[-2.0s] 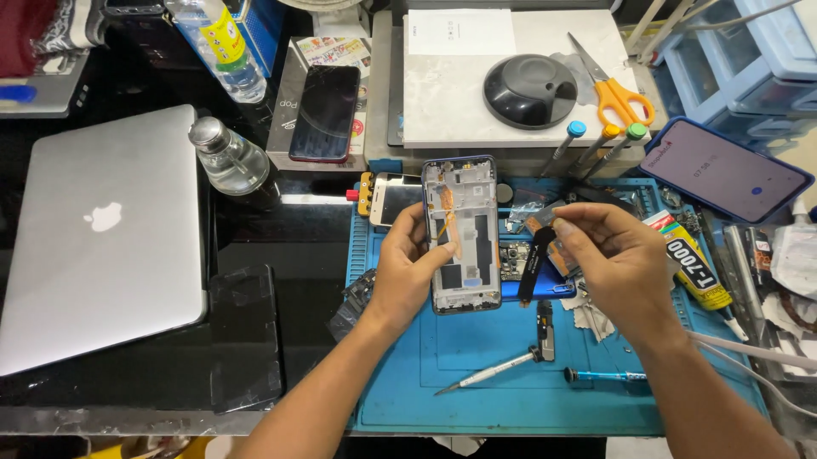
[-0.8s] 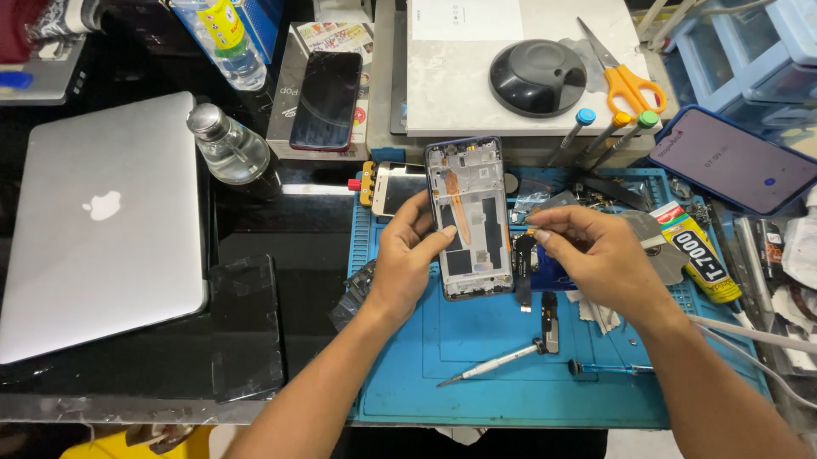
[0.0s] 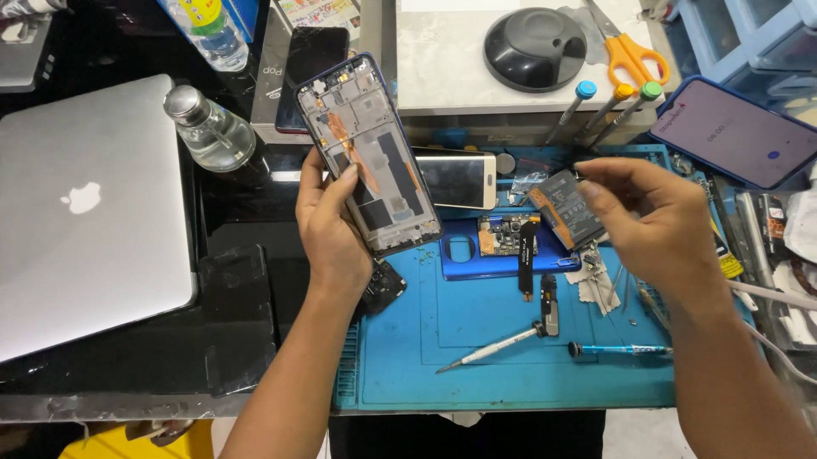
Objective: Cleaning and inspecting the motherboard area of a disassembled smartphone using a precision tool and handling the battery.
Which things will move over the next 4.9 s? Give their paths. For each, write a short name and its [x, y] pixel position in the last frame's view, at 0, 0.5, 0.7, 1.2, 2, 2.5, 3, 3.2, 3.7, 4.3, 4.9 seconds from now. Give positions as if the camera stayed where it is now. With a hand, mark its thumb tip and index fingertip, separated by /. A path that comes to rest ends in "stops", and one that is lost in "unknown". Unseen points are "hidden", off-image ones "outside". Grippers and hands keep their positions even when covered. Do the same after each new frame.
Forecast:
open smartphone frame: [369, 156] [372, 159] [375, 160] [396, 170] [447, 198] [458, 189] [482, 199] [480, 198] [470, 194] [467, 187] [460, 177]
black phone battery: [568, 209] [562, 205] [566, 205] [590, 172] [540, 162] [496, 190] [479, 205] [477, 207] [466, 204] [472, 202] [463, 197]
left hand: [350, 171]/[332, 138] [356, 175]/[343, 140] [358, 175]/[346, 141] [386, 182]/[368, 145] [441, 208]/[425, 172] [453, 212]/[437, 173] [475, 226]/[460, 177] [474, 227]/[458, 178] [462, 218]/[447, 172] [458, 215]/[440, 171] [452, 213]/[434, 167]
right hand: [583, 193]/[579, 166] [554, 218]/[583, 170] [548, 226]/[587, 171] [607, 164]/[619, 145] [580, 170]/[581, 140] [526, 215]/[531, 152] [508, 229]/[505, 168] [506, 229]/[503, 171] [495, 228]/[507, 178] [493, 226]/[508, 175] [474, 243]/[504, 183]

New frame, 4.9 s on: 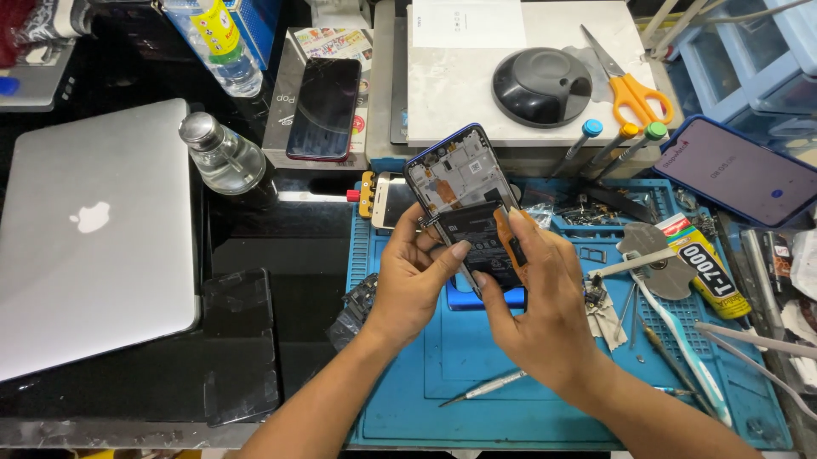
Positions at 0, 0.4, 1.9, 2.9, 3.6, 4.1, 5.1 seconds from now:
open smartphone frame: [471, 210] [469, 214] [497, 230] [477, 213] [458, 221] stops
black phone battery: [483, 242] [479, 237] [496, 252] [486, 235] [479, 237] [461, 258] [443, 271]
left hand: [462, 246]/[445, 198] [455, 240]/[445, 199] [479, 259]/[479, 206] [473, 248]/[463, 202] [461, 242]/[457, 203] [455, 267]/[455, 220] [488, 302]/[441, 205]
right hand: [483, 275]/[516, 219] [483, 267]/[511, 206] [526, 246]/[512, 221] [515, 240]/[520, 231] [519, 241]/[519, 240] [464, 309]/[476, 257] [495, 247]/[506, 239]

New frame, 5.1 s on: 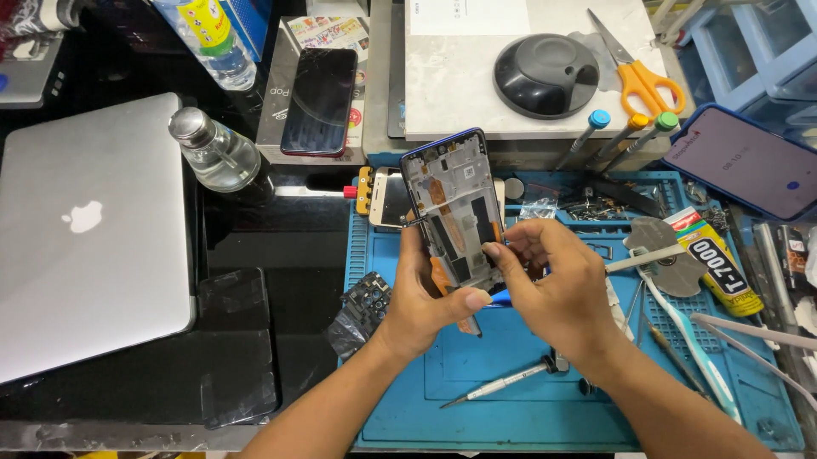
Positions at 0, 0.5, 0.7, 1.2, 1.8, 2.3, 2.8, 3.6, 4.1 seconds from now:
open smartphone frame: [454, 214] [458, 216] [455, 216] [441, 224] [435, 223] [428, 223] [438, 222] [432, 216] [432, 214]
black phone battery: [443, 270] [448, 269] [450, 262] [446, 256] [440, 250] [436, 247] [448, 242] [445, 238] [443, 236]
left hand: [490, 304]/[441, 201] [495, 302]/[446, 204] [498, 298]/[446, 208] [494, 276]/[423, 197] [490, 265]/[421, 197] [486, 252]/[416, 189] [491, 253]/[428, 203] [489, 248]/[425, 198] [479, 244]/[428, 200]
right hand: [497, 245]/[509, 237] [507, 236]/[510, 245] [507, 239]/[504, 249] [486, 250]/[495, 250] [492, 256]/[472, 239] [500, 258]/[471, 237] [489, 258]/[477, 245] [490, 254]/[476, 244] [487, 250]/[480, 236]

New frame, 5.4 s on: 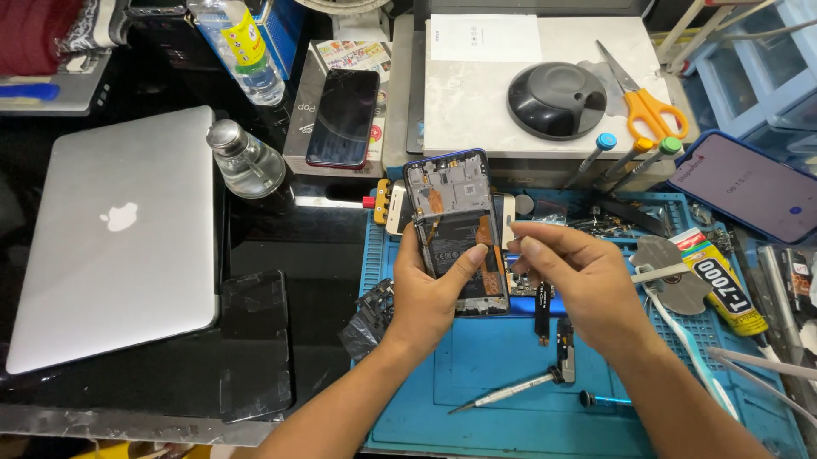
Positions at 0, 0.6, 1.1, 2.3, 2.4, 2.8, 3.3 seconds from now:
open smartphone frame: [457, 233] [476, 241] [492, 239] [494, 243] [493, 243] [498, 243] [500, 245]
black phone battery: [462, 254] [480, 263] [491, 261] [495, 264] stops
left hand: [483, 245]/[454, 218] [487, 255]/[475, 225] [494, 264]/[476, 212] [443, 233]/[478, 222] [463, 237]/[480, 221] [447, 243]/[474, 223] [482, 265]/[482, 237]
right hand: [530, 247]/[515, 228] [505, 274]/[503, 265] [510, 257]/[499, 248] [513, 263]/[504, 254] [512, 264]/[503, 255] [516, 262]/[507, 255] [513, 270]/[501, 260]

